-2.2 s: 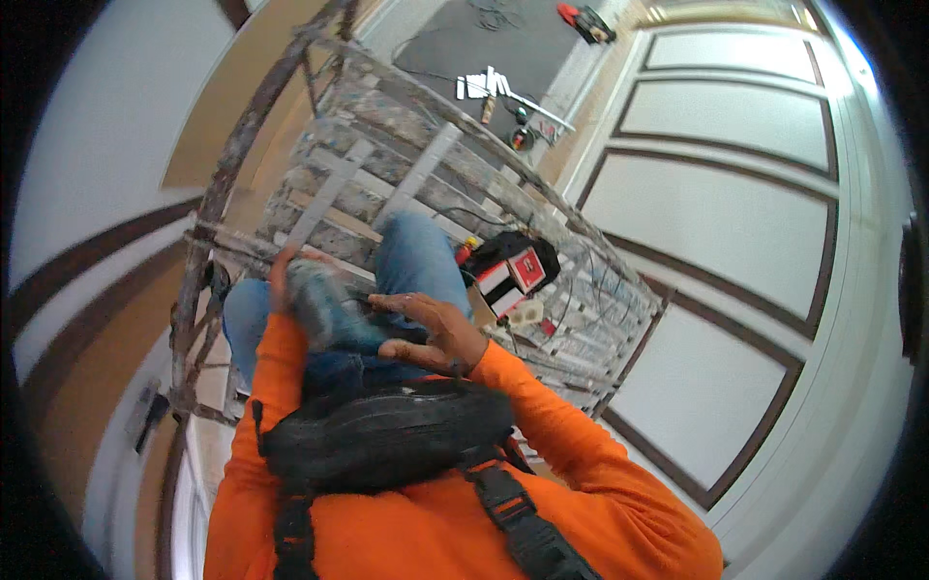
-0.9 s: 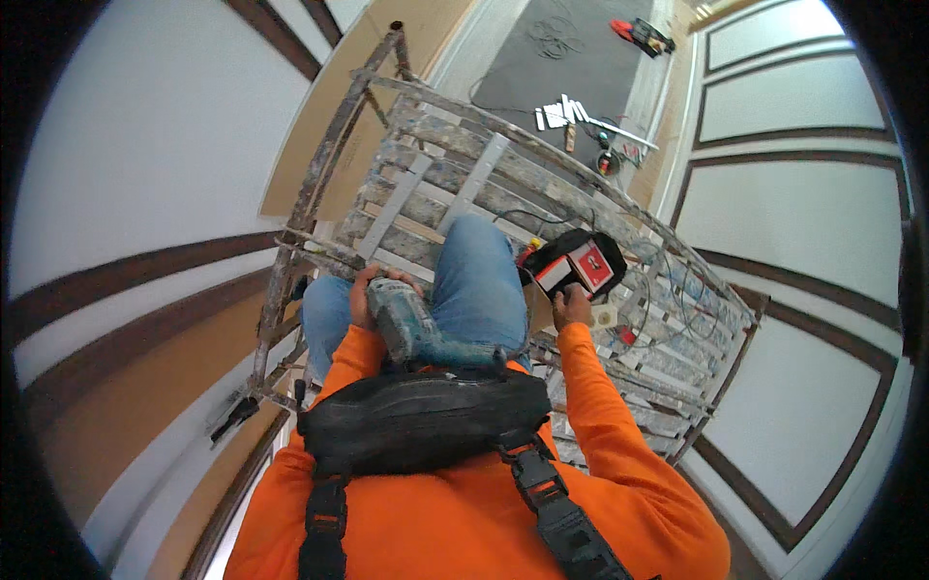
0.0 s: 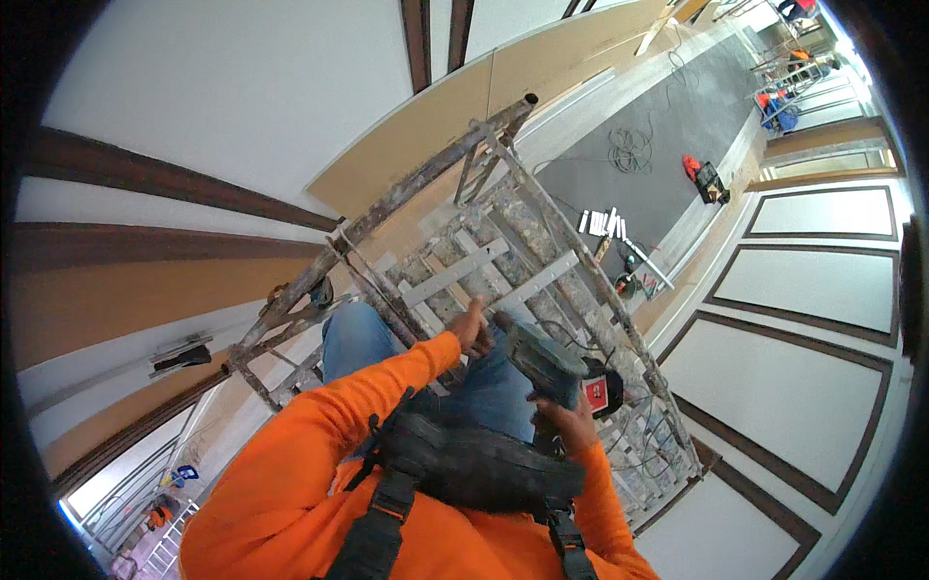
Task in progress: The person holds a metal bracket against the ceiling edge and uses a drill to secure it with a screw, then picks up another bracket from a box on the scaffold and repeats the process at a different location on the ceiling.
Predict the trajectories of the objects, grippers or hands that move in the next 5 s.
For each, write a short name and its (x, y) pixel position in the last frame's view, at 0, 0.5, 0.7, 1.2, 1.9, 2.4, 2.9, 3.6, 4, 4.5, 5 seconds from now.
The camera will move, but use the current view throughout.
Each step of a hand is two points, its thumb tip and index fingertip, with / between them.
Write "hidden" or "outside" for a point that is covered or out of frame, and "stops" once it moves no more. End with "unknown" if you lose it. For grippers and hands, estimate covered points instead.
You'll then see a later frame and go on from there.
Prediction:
teal corded electric drill: (549, 368) (662, 355) (670, 333) (694, 410) (754, 292) (846, 116) hidden hidden hidden hidden hidden
flat silver metal bracket: (454, 273) (457, 257) (377, 248) (315, 271) (301, 264) (222, 345) hidden hidden hidden hidden hidden
left hand: (484, 301)/(478, 310) (451, 287)/(435, 260) (390, 266)/(368, 251) (326, 282)/(305, 266) (301, 288)/(283, 271) (232, 354)/(213, 343) unknown
right hand: (540, 403)/(543, 382) (653, 419)/(649, 377) (661, 396)/(659, 354) (692, 467)/(687, 430) (750, 338)/(743, 308) (856, 204)/(832, 142) unknown

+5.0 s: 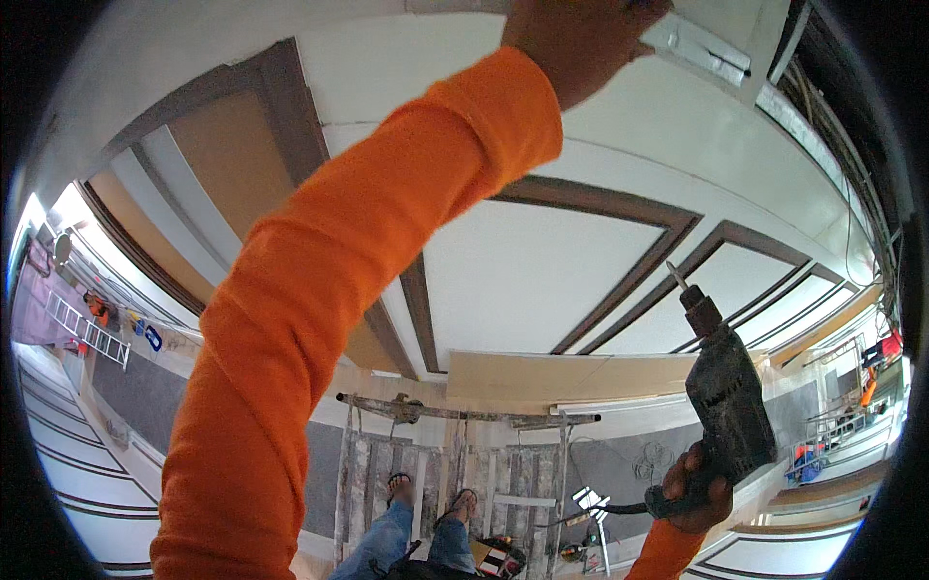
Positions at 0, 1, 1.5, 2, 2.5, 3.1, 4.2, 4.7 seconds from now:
teal corded electric drill: (729, 406) (693, 412) (689, 405) (672, 408) (678, 403) (717, 397) (750, 358) (812, 338)
flat silver metal bracket: (602, 17) (540, 6) (543, 4) outside outside (613, 29) (597, 14) (599, 18)
left hand: (640, 47)/outside (615, 33)/outside (613, 37)/(654, 5) (619, 31)/(660, 4) (613, 49)/outside (641, 51)/outside (656, 55)/outside (655, 62)/(686, 23)
right hand: (720, 478)/(704, 448) (686, 471)/(681, 429) (681, 467)/(677, 425) (666, 468)/(665, 428) (671, 467)/(665, 426) (725, 469)/(689, 455) (732, 453)/(721, 397) (786, 453)/(790, 393)

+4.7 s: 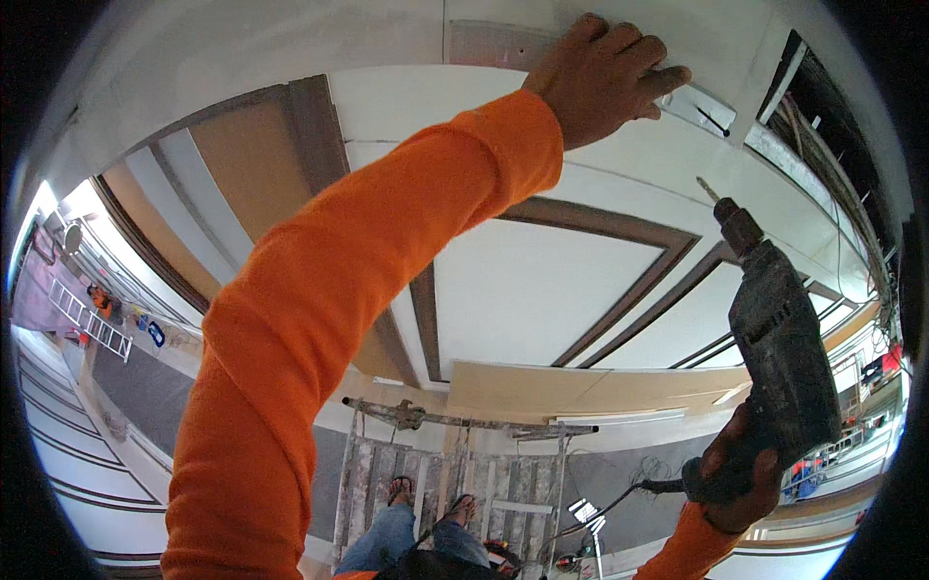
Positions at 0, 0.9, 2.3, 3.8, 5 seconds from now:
teal corded electric drill: (782, 355) (789, 374) (705, 360) (742, 346) (710, 367)
black screw: (711, 120) (714, 128) (637, 97) (657, 111) (655, 106)
left hand: (650, 111)/(680, 75) (659, 124)/(677, 83) (602, 98)/(626, 55) (610, 105)/(636, 63) (613, 102)/(638, 61)
right hand: (757, 456)/(762, 404) (768, 448)/(770, 407) (668, 450)/(697, 369) (702, 428)/(709, 388) (669, 443)/(686, 396)

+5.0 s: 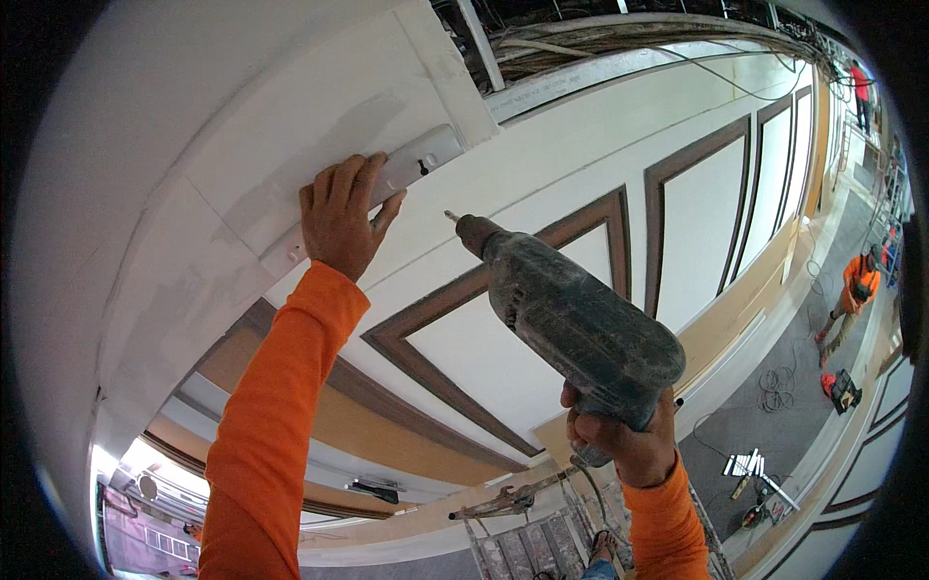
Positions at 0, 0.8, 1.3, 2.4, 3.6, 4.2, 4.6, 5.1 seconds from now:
teal corded electric drill: (584, 331) (641, 344) (625, 342) (654, 349) (596, 398) (586, 406) (593, 408) (590, 415)
flat silver metal bracket: (360, 194) (288, 211) (354, 194) (356, 191) (359, 201) (379, 172) (401, 157) (345, 191)
black screw: (422, 167) (246, 163) (418, 147) (400, 169) (441, 157) (458, 140) (458, 130) hidden
left hand: (397, 194)/(379, 155) (305, 187)/(258, 190) (377, 197)/(372, 154) (375, 199)/(365, 160) (407, 191)/(384, 157) (426, 172)/(406, 144) (422, 166)/(400, 133) (407, 159)/(384, 121)
right hand: (578, 422)/(582, 369) (637, 428)/(641, 372) (626, 425)/(629, 376) (653, 416)/(653, 381) (607, 452)/(608, 419) (602, 461)/(605, 428) (604, 460)/(608, 427) (598, 463)/(597, 431)

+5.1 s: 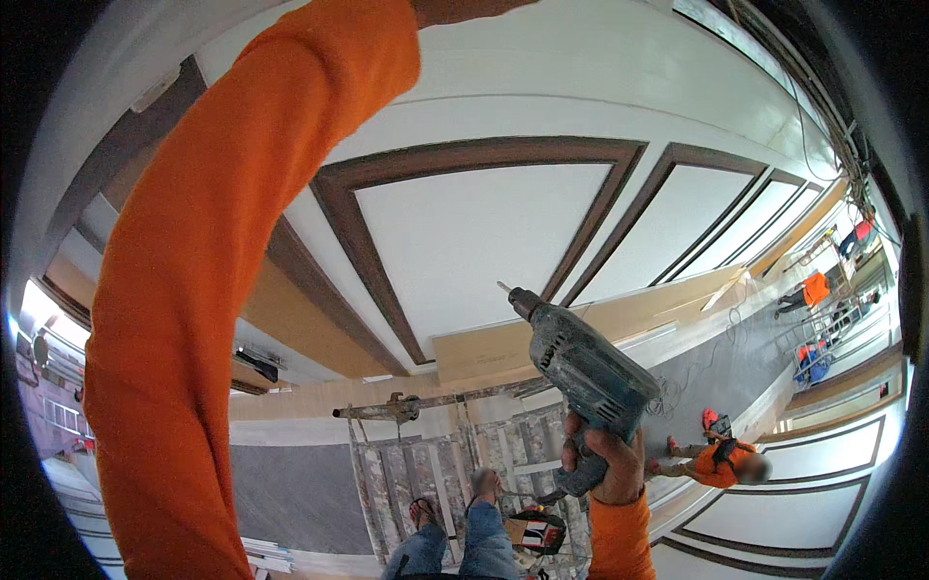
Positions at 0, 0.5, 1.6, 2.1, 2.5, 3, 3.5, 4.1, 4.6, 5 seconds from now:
teal corded electric drill: (591, 374) (586, 374) (587, 374) (592, 374) (592, 372) (600, 369) (597, 372) (583, 385) (770, 320) (823, 287)
left hand: outside outside outside outside (494, 6)/outside (521, 9)/outside outside (508, 8)/outside outside outside
right hand: (593, 435)/(588, 394) (587, 435)/(581, 396) (585, 435)/(582, 396) (588, 433)/(585, 398) (588, 430)/(586, 391) (600, 431)/(597, 391) (594, 438)/(594, 394) (577, 447)/(578, 410) (733, 431)/(742, 358) (777, 394)/(777, 334)

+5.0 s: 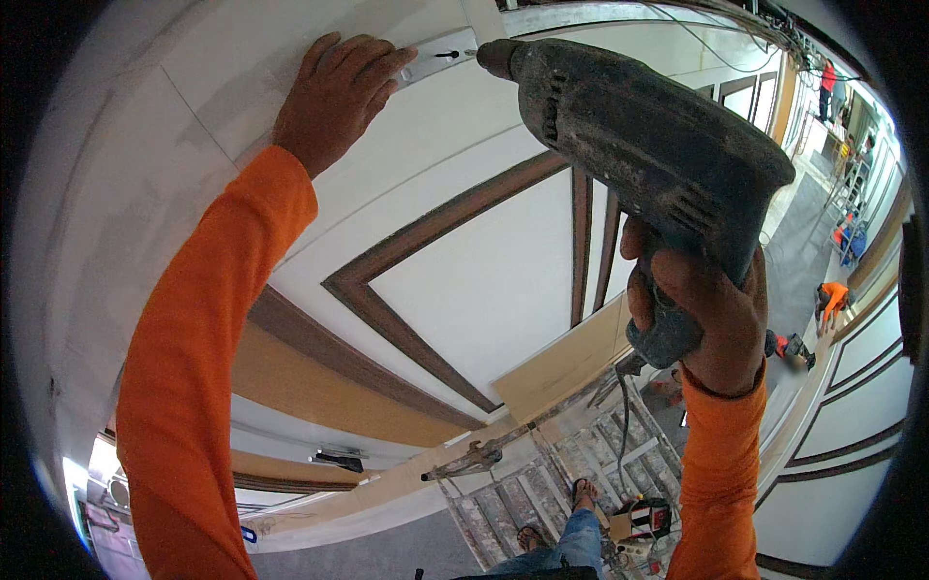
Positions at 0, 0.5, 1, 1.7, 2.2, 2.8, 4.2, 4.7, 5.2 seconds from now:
teal corded electric drill: (660, 159) (658, 155) (681, 203) (700, 187) (702, 181) (680, 163) (648, 136) (646, 142) (651, 145)
flat silver metal bracket: (356, 87) (352, 85) (352, 92) (347, 92) (348, 94) (360, 80) (372, 97) (394, 91) (392, 89)
left hand: (390, 87)/(415, 47) (390, 86)/(406, 42) (387, 89)/(405, 39) (381, 92)/(393, 44) (379, 91)/(392, 44) (388, 85)/(404, 42) stops
right hand: (661, 257)/(653, 218) (671, 244)/(653, 187) (678, 260)/(651, 194) (697, 271)/(671, 203) (700, 262)/(670, 203) (694, 247)/(668, 182) (656, 247)/(657, 190) (651, 264)/(657, 200) (654, 277)/(664, 195)

